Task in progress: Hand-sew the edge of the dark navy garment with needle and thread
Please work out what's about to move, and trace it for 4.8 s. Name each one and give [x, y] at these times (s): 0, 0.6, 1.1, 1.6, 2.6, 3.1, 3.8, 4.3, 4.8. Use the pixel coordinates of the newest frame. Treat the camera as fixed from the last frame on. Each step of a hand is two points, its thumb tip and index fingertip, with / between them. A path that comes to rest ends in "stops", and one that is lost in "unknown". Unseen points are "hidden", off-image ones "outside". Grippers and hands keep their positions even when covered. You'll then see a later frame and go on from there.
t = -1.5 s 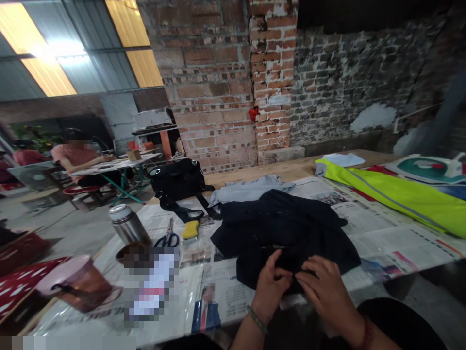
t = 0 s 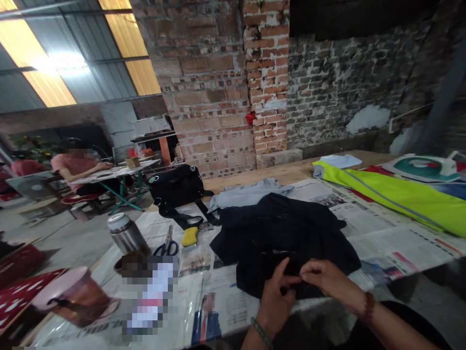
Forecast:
sewing needle with thread: [300, 275] hidden hidden [298, 272] hidden hidden hidden [296, 253] [295, 237]
left hand: [291, 295]/[290, 259] [288, 293]/[285, 258] [288, 295]/[284, 257] [289, 298]/[287, 259] [225, 261]/[226, 247] [198, 251]/[195, 245] [223, 247]/[222, 237] [292, 273]/[290, 256] [287, 271]/[292, 277]

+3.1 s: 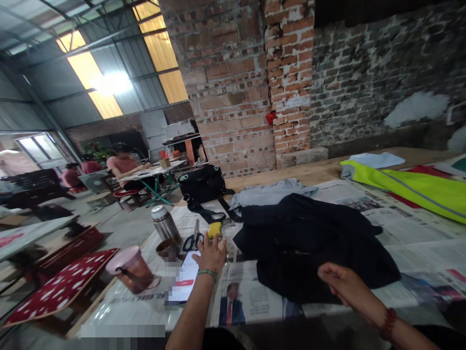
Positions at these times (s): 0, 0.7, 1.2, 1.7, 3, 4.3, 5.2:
dark navy garment: [313, 245] [313, 245] [305, 241] stops
sewing needle with thread: hidden hidden [319, 251] [319, 235] [346, 162] [312, 252] [313, 263]
left hand: [223, 241]/[219, 235] [246, 238]/[245, 230] [315, 271]/[312, 254] [309, 268]/[314, 275] [308, 269]/[312, 273] [312, 273]/[312, 273] [311, 272]/[315, 272]
right hand: [317, 272]/[318, 279] [320, 271]/[319, 277] [319, 255]/[321, 260] [318, 233]/[318, 241] [345, 162]/[348, 160] [320, 250]/[311, 257] [317, 258]/[313, 268]

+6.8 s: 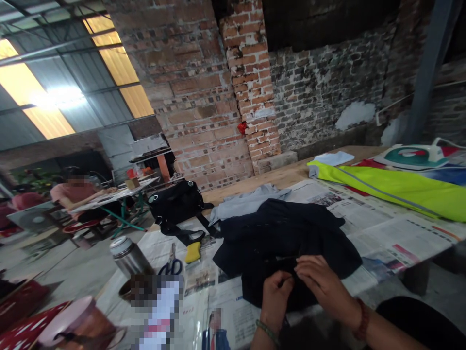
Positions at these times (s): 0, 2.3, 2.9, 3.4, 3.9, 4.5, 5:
sewing needle with thread: [296, 270] hidden [305, 290] [303, 288] [301, 291] hidden hidden
left hand: [293, 279]/[298, 282] [294, 292]/[296, 290] [293, 292]/[299, 291] [292, 293]/[298, 286] [292, 292]/[300, 291] [292, 297]/[301, 293] [291, 298]/[301, 293]

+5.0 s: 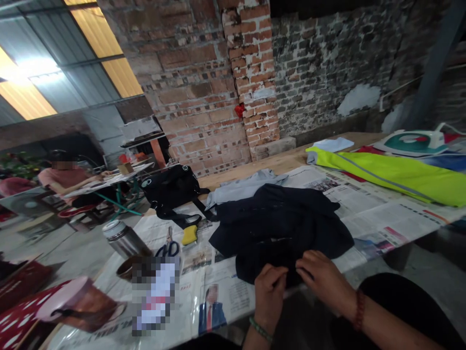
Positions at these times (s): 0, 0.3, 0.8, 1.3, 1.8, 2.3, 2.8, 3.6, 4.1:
sewing needle with thread: hidden hidden hidden [284, 258] [285, 227] [297, 177] [333, 141] [288, 218] [285, 258]
left hand: [283, 276]/[292, 272] [284, 275]/[293, 272] [283, 275]/[293, 271] [283, 271]/[286, 262] [281, 270]/[288, 279] [281, 271]/[288, 272] stops
right hand: [300, 269]/[297, 272] [303, 270]/[303, 276] [294, 249]/[286, 250] [284, 252]/[284, 259] [285, 220]/[285, 223] [300, 177]/[299, 175] [330, 150]/[327, 148] [295, 218]/[290, 221] [289, 254]/[287, 263]

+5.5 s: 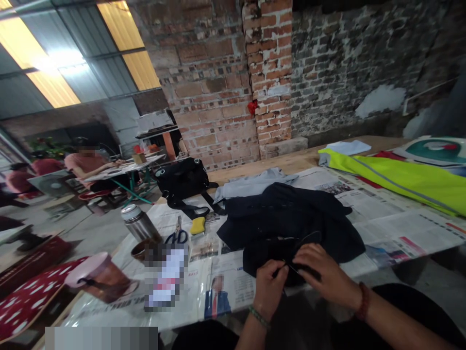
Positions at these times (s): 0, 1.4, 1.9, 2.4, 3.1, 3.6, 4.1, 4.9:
sewing needle with thread: [293, 266] hidden hidden [413, 266] [292, 283] [288, 279] [282, 271] [283, 270]
left hand: [286, 267]/[291, 271] [283, 268]/[287, 270] [282, 268]/[287, 268] [282, 273]/[287, 268] [279, 274]/[284, 274] [280, 275]/[285, 275] [279, 279]/[286, 279] [280, 281]/[289, 281]

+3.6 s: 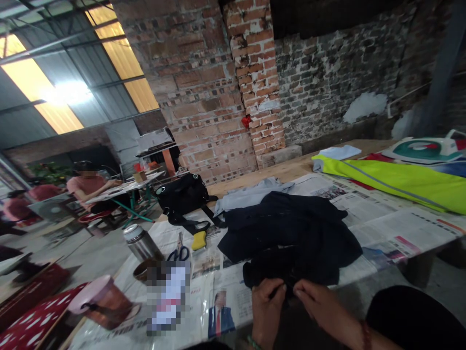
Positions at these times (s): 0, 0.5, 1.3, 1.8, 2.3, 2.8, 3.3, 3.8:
sewing needle with thread: [292, 290] [286, 282] [286, 281] [291, 261] [301, 220] [318, 192] [327, 189] [290, 248]
left hand: [283, 286]/[288, 286] [283, 291]/[290, 290] [284, 292]/[292, 291] [282, 289]/[289, 290] [279, 284]/[287, 292] [280, 285]/[287, 291] [280, 285]/[287, 290] [283, 291]/[291, 296]
right hand: [297, 291]/[297, 302] [298, 290]/[292, 296] [289, 281]/[287, 287] [291, 254]/[291, 262] [299, 217]/[298, 218] [318, 193]/[317, 189] [332, 186]/[332, 186] [293, 249]/[289, 251]

